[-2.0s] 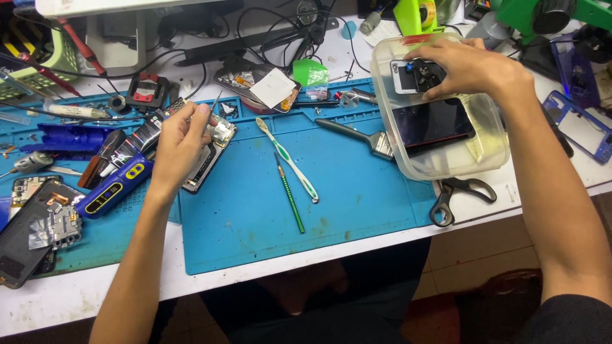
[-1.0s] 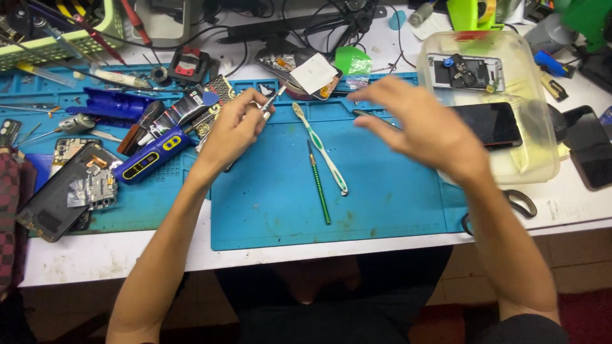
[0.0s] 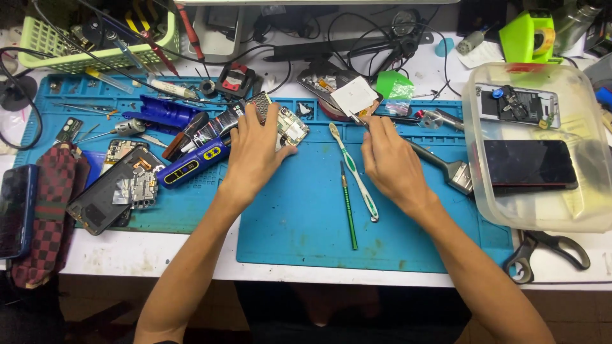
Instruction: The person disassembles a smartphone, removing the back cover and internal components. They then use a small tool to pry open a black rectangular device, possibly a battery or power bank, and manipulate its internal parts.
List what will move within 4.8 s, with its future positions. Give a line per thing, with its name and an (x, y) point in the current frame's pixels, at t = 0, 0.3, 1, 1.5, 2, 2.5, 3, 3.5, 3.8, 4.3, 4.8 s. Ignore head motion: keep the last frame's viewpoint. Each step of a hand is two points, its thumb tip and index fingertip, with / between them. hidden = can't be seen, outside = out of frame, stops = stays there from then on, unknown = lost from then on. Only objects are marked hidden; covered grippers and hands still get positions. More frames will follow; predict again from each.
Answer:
smartphone body with black screen: (279, 140) (280, 147) (317, 150) (315, 165) (316, 164) (313, 167) (311, 170) (309, 164) (309, 166) (307, 168) (298, 160)
green circuit board: (291, 126) (291, 125) (317, 123) (323, 141) (330, 143) (324, 147) (339, 134) (348, 125) (384, 121) (549, 102) (539, 110)
silver precision screwdriver: (362, 122) (363, 115) (387, 126) (372, 138) (363, 140) (369, 138) (386, 124) (395, 119) (452, 111) outside (455, 110)
left hand: (292, 151)/(276, 106) (290, 150)/(283, 108) (323, 134)/(325, 100) (305, 118)/(348, 132) (312, 117)/(348, 165) (307, 116)/(348, 162) (304, 116)/(350, 151) (298, 115)/(337, 131) (296, 112)/(340, 129) (294, 111)/(338, 133) (277, 107)/(324, 131)
right hand: (370, 134)/(363, 124) (363, 131)/(355, 114) (360, 135)/(356, 126) (341, 158)/(339, 127) (336, 164)/(347, 136) (340, 157)/(344, 144) (357, 136)/(360, 129) (364, 128)/(367, 120) (395, 118)/(399, 101) (574, 105)/(574, 101) (443, 104)/(453, 99)

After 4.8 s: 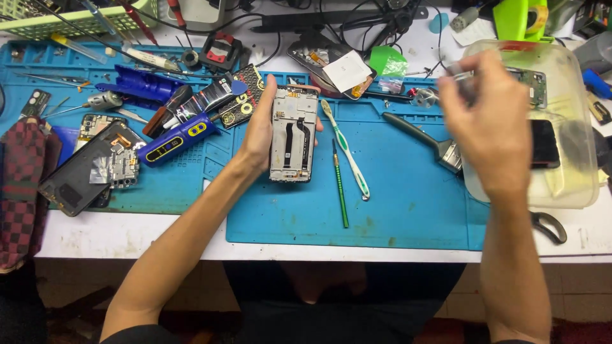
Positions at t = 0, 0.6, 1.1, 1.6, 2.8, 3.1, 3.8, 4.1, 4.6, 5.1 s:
smartphone body with black screen: (294, 135) (288, 126) (297, 135) (301, 143) (303, 135) (294, 134) (294, 128) (300, 121) (296, 129) (309, 134)
silver precision screwdriver: (459, 81) (369, 125) (369, 134) stops
flat metal pry blade with dark handle: (167, 111) (167, 111) (167, 111) (167, 111) (158, 117) (155, 119) (359, 89) (368, 94) (365, 121) (387, 123)
left hand: (271, 78)/(319, 107) (266, 78)/(312, 85) (295, 91)/(307, 101) (307, 98)/(313, 113) (305, 101)/(316, 98) (299, 96)/(306, 98) (321, 119)/(295, 88) (323, 110)/(318, 75) (289, 97)/(310, 75) (301, 97)/(320, 94)
right hand: (442, 79)/(452, 74) (375, 142)/(373, 122) (321, 144)/(323, 129) (319, 146)/(326, 134) (144, 112)/(156, 117) (162, 101)/(157, 100) (344, 97)/(352, 83) (357, 105)/(360, 98) (337, 118)/(341, 104) (343, 116)/(350, 108)

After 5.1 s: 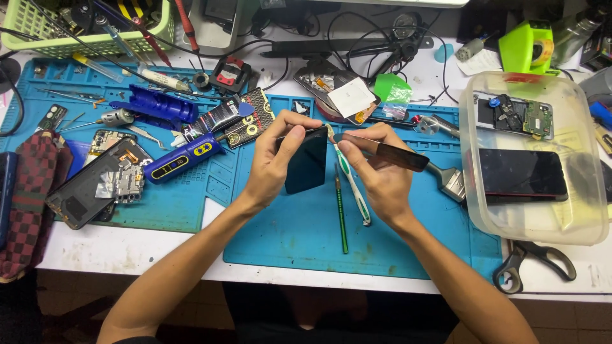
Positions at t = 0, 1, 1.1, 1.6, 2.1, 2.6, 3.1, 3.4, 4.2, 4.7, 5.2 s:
smartphone body with black screen: (306, 161) (307, 161) (307, 161) (306, 162) (304, 161) (301, 157) (293, 152) (294, 150) (307, 169) stops
flat metal pry blade with dark handle: (384, 152) (379, 156) (380, 157) (377, 158) (371, 163) (360, 167) (345, 168) (359, 158) (377, 165) (377, 172) (370, 180)
left hand: (300, 125)/(319, 122) (289, 129)/(324, 133) (288, 128)/(323, 132) (287, 127)/(322, 131) (287, 125)/(319, 129) (283, 120)/(314, 122) (270, 112)/(297, 110) (273, 108)/(299, 106) (291, 136)/(321, 141) (293, 138)/(322, 145) (296, 138)/(322, 144)
right hand: (341, 143)/(348, 135) (339, 142)/(346, 136) (338, 143)/(346, 136) (338, 145)/(344, 137) (335, 143)/(339, 138) (329, 152)/(331, 148) (319, 167)/(320, 171) (327, 154)/(328, 156) (336, 152)/(341, 145) (335, 157)/(339, 149) (333, 155)/(336, 153)

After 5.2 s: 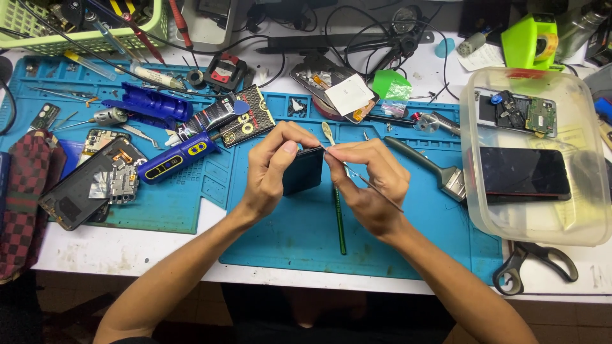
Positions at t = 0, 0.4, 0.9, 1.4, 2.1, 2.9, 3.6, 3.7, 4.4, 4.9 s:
smartphone body with black screen: (303, 171) (300, 170) (295, 167) (294, 165) (292, 174) (306, 170) (301, 124) (302, 125) (310, 138) (314, 143)
flat metal pry blade with dark handle: (366, 182) (358, 187) (355, 168) (355, 164) (349, 169) (365, 141) (349, 134) (351, 135) (363, 139) (364, 140)
left hand: (289, 139)/(317, 144) (288, 138)/(311, 142) (281, 130)/(305, 134) (274, 112)/(293, 120) (283, 115)/(296, 144) (300, 134)/(297, 115) (303, 147)/(281, 89) (305, 148)/(285, 94) (309, 160)/(303, 106) (308, 164)/(312, 109)
right hand: (328, 156)/(332, 154) (324, 153)/(327, 154) (320, 155)/(319, 152) (316, 163)/(320, 151) (308, 171)/(305, 165) (332, 142)/(329, 139) (342, 134)/(340, 130) (343, 134)/(341, 128) (345, 136)/(341, 131) (349, 136)/(341, 131)

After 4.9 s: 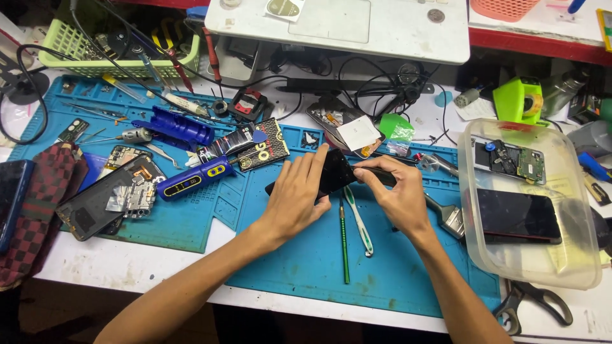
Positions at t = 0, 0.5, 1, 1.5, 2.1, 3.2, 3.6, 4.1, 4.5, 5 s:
smartphone body with black screen: (325, 174) (325, 171) (329, 178) (330, 176) (333, 184) (331, 189) (332, 191) (330, 186) (321, 149) (308, 153)
flat metal pry blade with dark handle: (373, 174) (374, 171) (376, 172) (377, 172) (378, 171) (380, 173) (376, 175) (384, 173) (387, 162) (361, 180)
left hand: (318, 193)/(326, 143) (323, 192)/(324, 139) (322, 196)/(331, 146) (326, 196)/(330, 146) (327, 204)/(341, 154) (324, 203)/(346, 160) (325, 205)/(349, 164) (324, 198)/(338, 154) (312, 175)/(302, 113) (331, 188)/(312, 117)
right hand: (359, 170)/(352, 165) (360, 164)/(354, 162) (361, 164)/(355, 162) (362, 163)/(355, 161) (362, 162)/(356, 162) (366, 164)/(360, 167) (367, 166)/(358, 167) (367, 165)/(360, 166) (373, 155)/(367, 150) (342, 178)/(340, 171)

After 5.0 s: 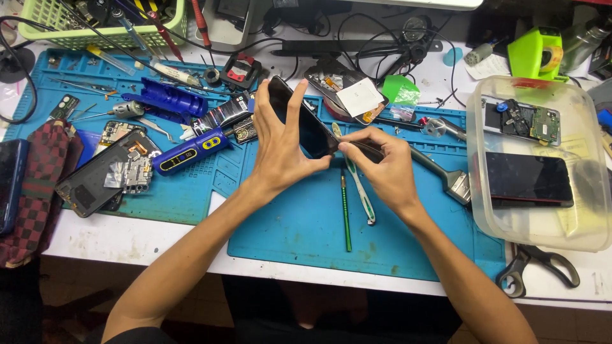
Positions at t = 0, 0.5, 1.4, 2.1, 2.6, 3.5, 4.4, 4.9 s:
smartphone body with black screen: (304, 119) (314, 128) (334, 142) (318, 125) stops
flat metal pry blade with dark handle: (361, 146) (364, 147) (361, 128) (362, 138) (370, 131) (366, 131) stops
left hand: (330, 157)/(306, 79) (330, 166)/(324, 91) (343, 178)/(330, 100) (343, 160)/(311, 88) (333, 156)/(322, 89) (340, 146)/(301, 113) (344, 140)/(304, 82) (339, 140)/(321, 96)
right hand: (340, 144)/(339, 138) (347, 138)/(343, 137) (355, 128)/(354, 120) (355, 135)/(352, 129) (367, 129)/(363, 121) (371, 136)/(370, 128) (358, 138)/(358, 128) (367, 140)/(370, 134)

